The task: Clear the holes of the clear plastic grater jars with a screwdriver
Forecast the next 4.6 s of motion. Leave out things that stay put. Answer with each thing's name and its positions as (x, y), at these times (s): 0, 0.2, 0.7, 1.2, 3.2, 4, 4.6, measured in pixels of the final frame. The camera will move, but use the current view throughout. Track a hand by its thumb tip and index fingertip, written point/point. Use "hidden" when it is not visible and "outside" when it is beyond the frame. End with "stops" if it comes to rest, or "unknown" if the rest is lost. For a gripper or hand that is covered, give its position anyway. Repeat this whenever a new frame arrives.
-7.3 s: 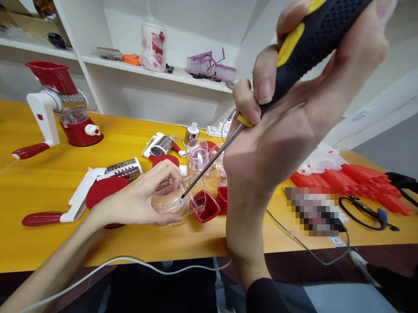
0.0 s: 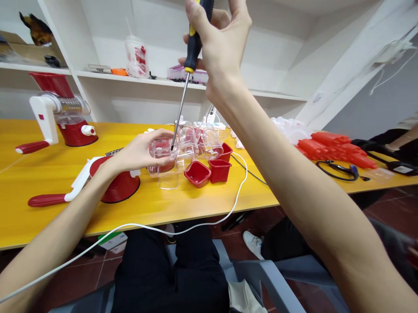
black and yellow screwdriver: (191, 63) (187, 59) (197, 64) (197, 64) (300, 150) (226, 93) (173, 78)
clear plastic grater jar: (168, 160) (169, 161) (170, 157) (170, 155) (174, 153) (168, 171) (170, 172)
left hand: (174, 159)/(177, 139) (174, 162)/(175, 138) (174, 162)/(174, 139) (172, 163)/(174, 140) (172, 171)/(156, 135) (169, 181)/(149, 148) (171, 182)/(157, 150)
right hand: (187, 4)/outside outside (199, 5)/outside (207, 1)/outside (342, 138)/(359, 134) (261, 44)/(287, 29) (171, 14)/(196, 4)

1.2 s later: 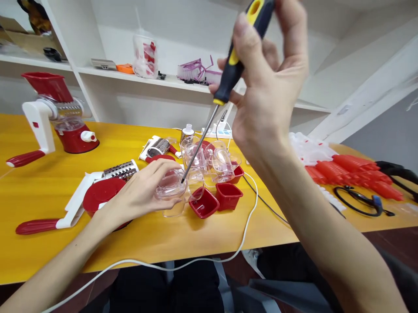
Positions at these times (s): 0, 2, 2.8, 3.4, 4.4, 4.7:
black and yellow screwdriver: (222, 94) (337, 208) (262, 152) (191, 123) (223, 94) (207, 101)
clear plastic grater jar: (176, 188) (181, 192) (172, 212) (175, 213) (174, 216) (174, 217)
left hand: (177, 196)/(181, 170) (177, 213)/(162, 172) (173, 225)/(153, 182) (176, 227)/(162, 185) (176, 228)/(162, 195) (177, 226)/(163, 200)
right hand: (253, 16)/outside (404, 209)/outside (347, 113)/(395, 90) (202, 52)/(241, 30) (254, 7)/outside unknown

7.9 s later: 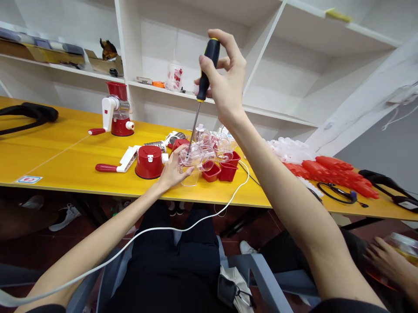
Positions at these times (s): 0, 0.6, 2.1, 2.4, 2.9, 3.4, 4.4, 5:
black and yellow screwdriver: hidden (217, 86) (214, 107) (215, 108) (221, 97) (266, 123) (282, 128) (272, 122)
clear plastic grater jar: (195, 159) (196, 158) (196, 157) (195, 157) (197, 158) (193, 159) (196, 168) (195, 168)
left hand: (194, 169)/(187, 147) (197, 169)/(186, 143) (197, 169)/(184, 142) (196, 169)/(184, 142) (197, 167)/(184, 142) (197, 163)/(195, 140) (207, 170)/(203, 152) (206, 170)/(205, 153)

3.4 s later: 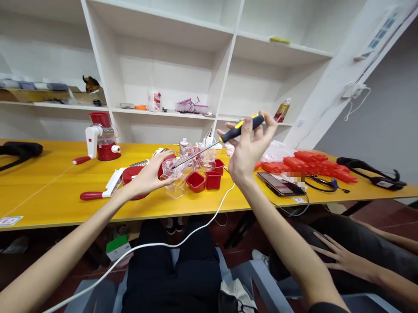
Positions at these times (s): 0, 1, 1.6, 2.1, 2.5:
black and yellow screwdriver: (225, 137) (233, 142) (227, 137) (221, 145) (215, 147)
clear plastic grater jar: (174, 176) (178, 184) (178, 184) (172, 181) (171, 177)
left hand: (178, 179)/(174, 157) (188, 184)/(184, 168) (187, 184)/(186, 168) (179, 175)/(180, 161) (173, 175)/(174, 157)
right hand: (248, 119)/(260, 117) (257, 124)/(270, 115) (249, 109)/(259, 102) (244, 125)/(251, 119) (238, 128)/(250, 119)

